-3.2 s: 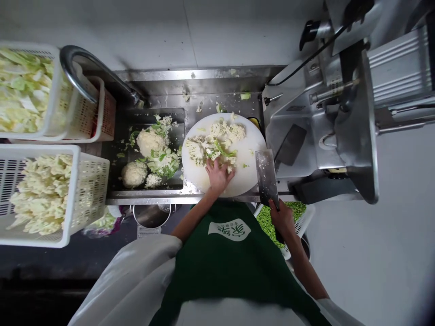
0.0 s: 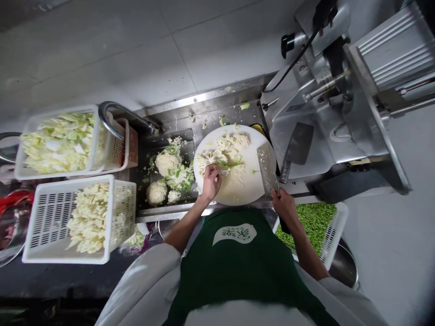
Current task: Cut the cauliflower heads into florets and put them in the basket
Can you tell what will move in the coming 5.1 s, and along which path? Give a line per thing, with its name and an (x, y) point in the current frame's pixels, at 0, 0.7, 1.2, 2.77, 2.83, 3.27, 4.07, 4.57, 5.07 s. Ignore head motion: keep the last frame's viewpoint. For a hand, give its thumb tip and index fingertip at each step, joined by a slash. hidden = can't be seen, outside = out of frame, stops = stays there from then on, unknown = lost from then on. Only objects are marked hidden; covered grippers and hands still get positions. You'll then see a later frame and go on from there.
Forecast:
steel cleaver with dark handle: (268, 172) (269, 173) (269, 173) (249, 188) (246, 188) (257, 182) (253, 176) (258, 179) (247, 180)
bunch of cut cauliflower florets: (217, 170) (237, 161) hidden hidden hidden hidden hidden hidden hidden
pale cauliflower chunk: (224, 144) (224, 144) (224, 144) (224, 144) (224, 144) (223, 159) (221, 187) (236, 175) (235, 175)
left hand: (217, 176)/(223, 170) (240, 163)/(243, 159) unknown
right hand: (272, 191)/(272, 196) (275, 192)/(273, 196) (276, 191)/(273, 195) (268, 203)/(271, 208) (266, 203)/(270, 208) (268, 202)/(269, 200) (266, 194)/(268, 195) (272, 198)/(273, 199) (257, 202)/(257, 203)

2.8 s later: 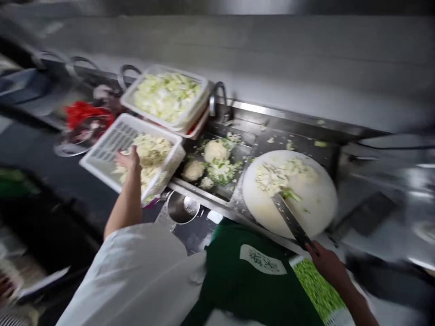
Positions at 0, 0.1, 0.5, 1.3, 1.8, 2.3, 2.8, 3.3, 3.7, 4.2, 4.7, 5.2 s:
steel cleaver with dark handle: (290, 220) (287, 218) (301, 219) (301, 210) (304, 217) (295, 212) (289, 205) (290, 211) (279, 218) (280, 221) (278, 220) (275, 224)
pale cauliflower chunk: (292, 168) (292, 168) (283, 180) (265, 204) (286, 201) (284, 200) (286, 199) (277, 208) (276, 206) (277, 205) (273, 202) (278, 203)
right hand: (308, 247)/(309, 253) (306, 246)/(308, 252) (307, 245)/(307, 243) (310, 237)/(309, 238) (314, 244)/(311, 245) (299, 240)/(296, 239) (292, 228)/(290, 229) (301, 243)/(299, 244) (292, 251)/(289, 254) (293, 255)/(292, 257) (291, 247)/(291, 249) (292, 254)/(292, 257)

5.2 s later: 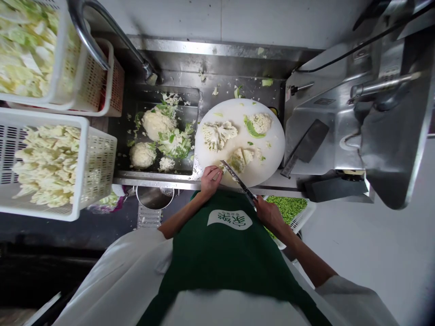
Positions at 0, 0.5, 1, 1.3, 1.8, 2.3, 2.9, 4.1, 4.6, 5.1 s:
steel cleaver with dark handle: (239, 181) (236, 183) (263, 178) (257, 174) (246, 176) (245, 177) (264, 175) (281, 177) (274, 172) (264, 168)
pale cauliflower chunk: (237, 161) (237, 161) (238, 160) (236, 163) (236, 164) (237, 162) (236, 160) (245, 150) (160, 133) (9, 159)
left hand: (221, 172)/(222, 171) (219, 172)/(220, 170) (235, 164)/(236, 161) (231, 167)/(231, 165) (228, 167)/(230, 166) (226, 166)/(227, 165) (242, 180)/(240, 161) (248, 154)/(246, 144) (149, 130)/(159, 125) (3, 160)/outside
right hand: (254, 202)/(255, 204) (252, 201)/(253, 202) (271, 202)/(270, 203) (265, 200)/(265, 202) (259, 200)/(259, 202) (261, 201)/(261, 204) (273, 198)/(272, 200) (280, 200)/(278, 202) (276, 196)/(274, 197) (265, 189)/(266, 188)

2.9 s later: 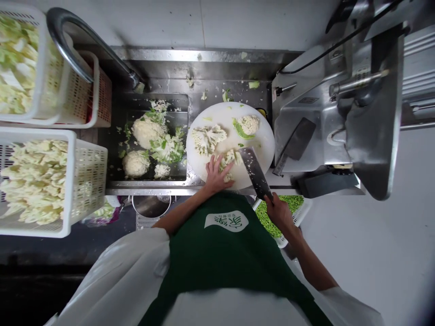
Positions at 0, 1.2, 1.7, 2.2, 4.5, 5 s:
steel cleaver with dark handle: (256, 175) (273, 176) (266, 171) (256, 168) (230, 178) (248, 162)
pale cauliflower chunk: (228, 162) (235, 151) (147, 142) outside hidden hidden
left hand: (235, 181)/(231, 163) (239, 156)/(236, 146) (135, 140)/(146, 134) outside (56, 174)/(37, 176) (202, 113)/(200, 111)
right hand: (266, 197)/(266, 199) (274, 198)/(272, 200) (269, 194)/(268, 196) (257, 189)/(260, 188) (248, 192)/(249, 195) (258, 182)/(258, 183)

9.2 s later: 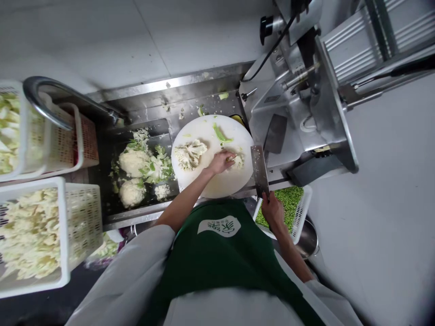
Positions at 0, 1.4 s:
steel cleaver with dark handle: (260, 172) (270, 171)

